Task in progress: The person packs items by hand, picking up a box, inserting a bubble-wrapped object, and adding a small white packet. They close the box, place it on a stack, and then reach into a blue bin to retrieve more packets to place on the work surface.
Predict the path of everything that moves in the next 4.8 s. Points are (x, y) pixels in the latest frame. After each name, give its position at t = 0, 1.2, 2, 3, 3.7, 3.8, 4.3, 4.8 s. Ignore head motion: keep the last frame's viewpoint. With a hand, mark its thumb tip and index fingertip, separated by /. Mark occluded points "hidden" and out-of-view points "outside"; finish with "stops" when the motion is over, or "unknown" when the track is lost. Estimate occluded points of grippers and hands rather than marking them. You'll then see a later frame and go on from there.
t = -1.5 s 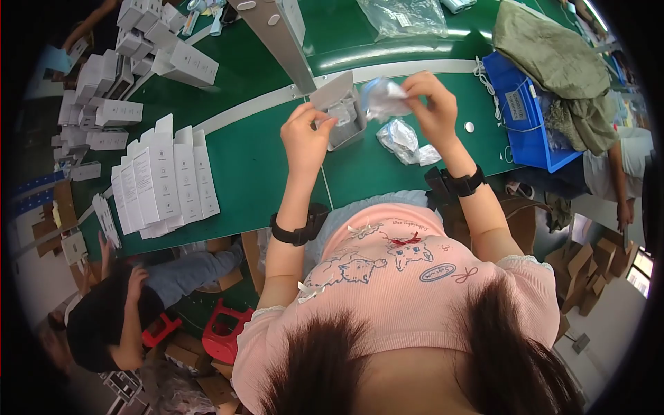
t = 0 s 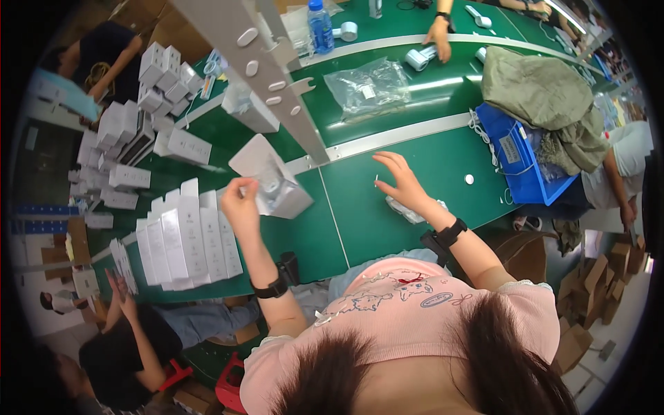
white carton box: (273, 179) (176, 167) stops
green woven sack: (545, 104) (545, 104) (553, 95) (575, 80) (596, 98) (597, 102) (565, 96) (565, 96)
bunch of small white packets: hidden hidden hidden (525, 121) (548, 119) (554, 109) (451, 160) (446, 173)
left hand: (257, 182)/(253, 182) (524, 182)/(529, 158) (546, 125)/(552, 123) (541, 124)/(558, 117) (563, 109)/(571, 111) (573, 102)/(582, 98) (495, 169)/(507, 141) (494, 158)/(492, 122)

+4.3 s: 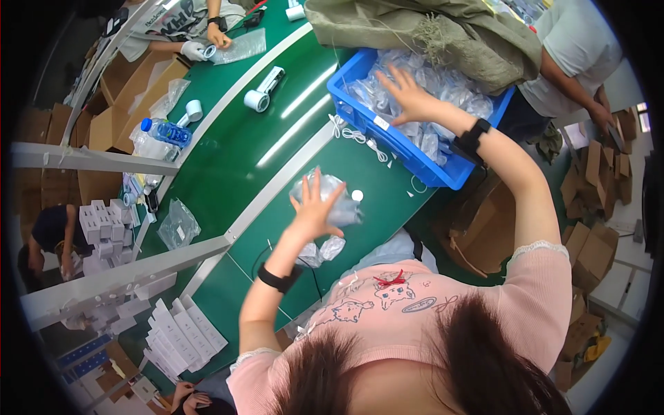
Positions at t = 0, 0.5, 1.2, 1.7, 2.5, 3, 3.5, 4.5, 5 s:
bunch of small white packets: (330, 199) (331, 213) stops
bunch of small white packets: hidden (390, 88) (399, 69) (421, 79) (369, 177) stops
left hand: (339, 227)/(342, 186) (337, 212)/(317, 171) (309, 226)/(273, 205) (295, 224)/(279, 210) (288, 276)/(265, 263) (278, 265)/(264, 245) (352, 179)/(332, 142) (299, 247)/(287, 232) (170, 380)/(166, 384)
right hand: (394, 115)/(380, 78) (378, 111)/(355, 100) (391, 86)/(397, 69) (411, 115)/(393, 108) (353, 204)/(347, 182) (325, 148)/(324, 150) (332, 104)/(319, 118) (295, 203)/(279, 188) (293, 262)/(279, 249)

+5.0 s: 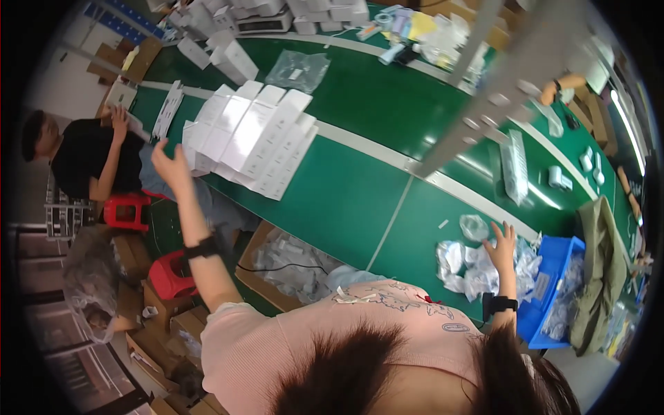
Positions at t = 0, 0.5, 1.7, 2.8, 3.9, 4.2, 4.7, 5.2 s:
stack of white carton boxes: (252, 137) (242, 147) (266, 134) (281, 146) stops
white carton box: hidden hidden (352, 178) (454, 169) (457, 183) (447, 203) (441, 201) (436, 191)
bubble-wrapped handheld fan: (514, 166) (514, 166) (514, 166) (469, 128) (428, 178) (413, 190) (410, 189) (405, 189)
small white packet: hidden hidden hidden hidden hidden (461, 243) (460, 223) (447, 203)
left hand: (182, 142)/(168, 138) (171, 126)/(180, 132) (220, 157)/(212, 129) (452, 198)/(455, 169) (455, 215)/(441, 193) (442, 226)/(433, 203) (432, 216)/(428, 209) (427, 202)/(421, 197)
right hand: (485, 240)/(490, 222) (295, 155)/(304, 143) (344, 190)/(369, 133) (497, 111)/(510, 103) (462, 213)/(474, 194) (463, 242)/(473, 220) (473, 232)/(470, 212) (467, 210)/(455, 192)

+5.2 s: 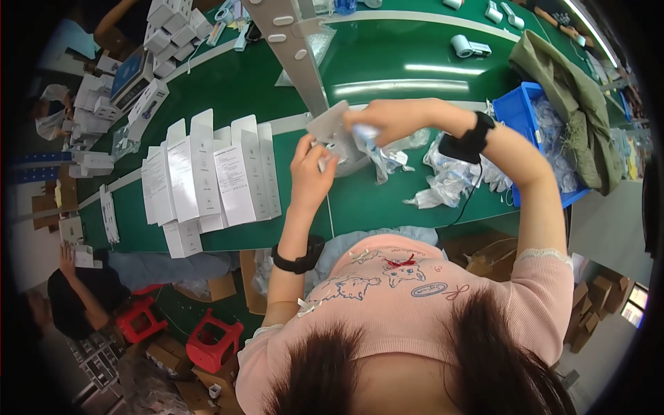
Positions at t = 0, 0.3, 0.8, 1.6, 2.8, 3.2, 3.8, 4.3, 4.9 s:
white carton box: (337, 142) (328, 141) (348, 128) (341, 133) (334, 137) (342, 131) (421, 17) (393, 30) (393, 30)
bubble-wrapped handheld fan: (337, 153) (329, 137) (356, 104) (345, 136) hidden hidden hidden hidden hidden
small white packet: (369, 145) (374, 158) (374, 158) (374, 158) (336, 153) (340, 138) (417, 11) hidden hidden
bubble-wrapped handheld fan: (316, 50) (316, 50) (300, 38) (479, 128) (488, 142) (488, 142) (488, 142) (498, 163) (497, 145)
white carton box: hidden hidden hidden hidden hidden hidden (327, 178) (311, 212) (333, 190)
left hand: (335, 159)/(324, 157) (327, 152)/(315, 152) (344, 128)/(335, 126) (338, 144)/(329, 138) (329, 145)/(321, 141) (255, 172)/(233, 147) (326, 179)/(301, 155) (320, 186)/(300, 173) (336, 185)/(314, 159)
right hand: (383, 143)/(359, 132) (406, 136)/(381, 122) (307, 49)/(291, 44) (465, 117)/(470, 99) (355, 175)/(351, 162) (357, 156)/(356, 95) (414, 24)/outside (500, 162)/(489, 156) (509, 153)/(499, 129)

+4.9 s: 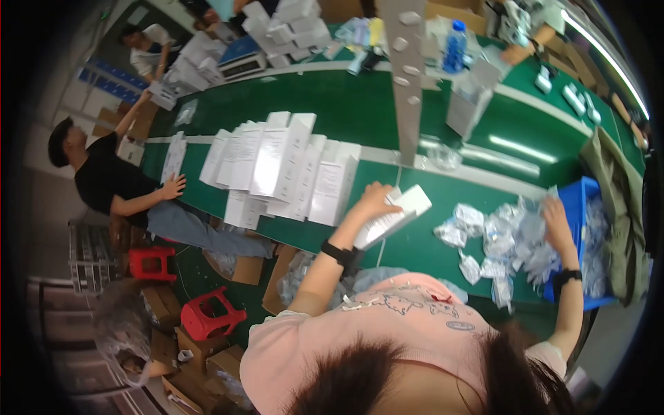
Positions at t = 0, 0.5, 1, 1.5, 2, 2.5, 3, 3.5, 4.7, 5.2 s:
bubble-wrapped handheld fan: (542, 223) (513, 169) (412, 162) (415, 173) (398, 175) hidden hidden hidden hidden hidden
white carton box: (394, 215) (422, 186) (408, 186) (419, 167) (402, 168) (396, 162) (422, 143) (450, 58) (431, 87) (431, 87)
small white packet: (469, 218) (469, 218) (469, 218) (469, 218) (445, 180) (398, 174) (418, 163) (449, 59) hidden hidden
white carton box: hidden hidden hidden hidden hidden hidden (325, 172) (382, 183) (439, 161) (432, 176)
bubble-wrapped handheld fan: hidden hidden hidden hidden (500, 130) (500, 130) (500, 130) (500, 130) (510, 153) (470, 158)
left hand: (398, 212)/(388, 184) (423, 203)/(420, 167) (425, 197)/(395, 175) (425, 196)/(404, 173) (401, 181)/(395, 174) (390, 168)/(385, 166) (344, 181)/(333, 159) (387, 188)/(366, 154) (446, 183)/(435, 155) (451, 195)/(430, 176)
right hand: (548, 227)/(544, 203) (538, 167)/(556, 151) (435, 177)/(458, 161) (465, 195)/(469, 178) (458, 187)/(459, 174) (406, 204)/(397, 191) (435, 174)/(440, 129) (448, 75)/(466, 53) (534, 150)/(547, 145) (475, 145)/(497, 131)

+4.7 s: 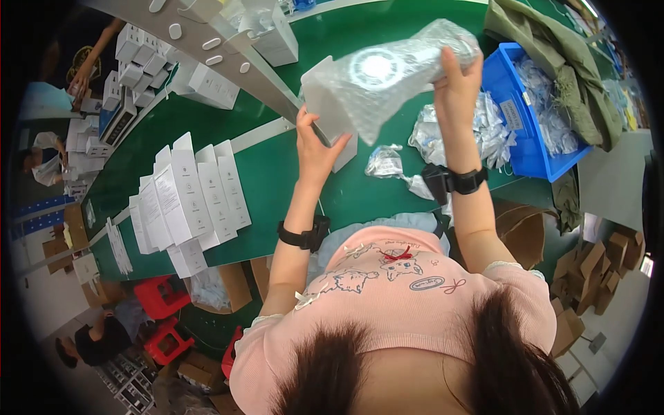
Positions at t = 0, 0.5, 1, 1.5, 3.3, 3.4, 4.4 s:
white carton box: (330, 114) (331, 132) (328, 131) (322, 142) (325, 151) (320, 150) (322, 24)
bubble-wrapped handheld fan: (399, 71) (345, 107) (339, 140) (322, 160) (320, 160) (316, 156) (318, 13)
bubble-wrapped handheld fan: hidden hidden hidden hidden (366, 28) (366, 28) (365, 5)
left hand: (347, 137)/(315, 116) (361, 146)/(322, 141) (353, 157)/(314, 156) (331, 172)/(312, 160) (186, 200)/(152, 197) (188, 202)/(154, 197) (309, 168)/(291, 139)
right hand: (436, 49)/(452, 36) (346, 85)/(367, 52) (352, 146)/(351, 119) (384, 176)/(376, 162) (338, 166)/(329, 112) (334, 168)/(324, 112) (346, 14)/outside

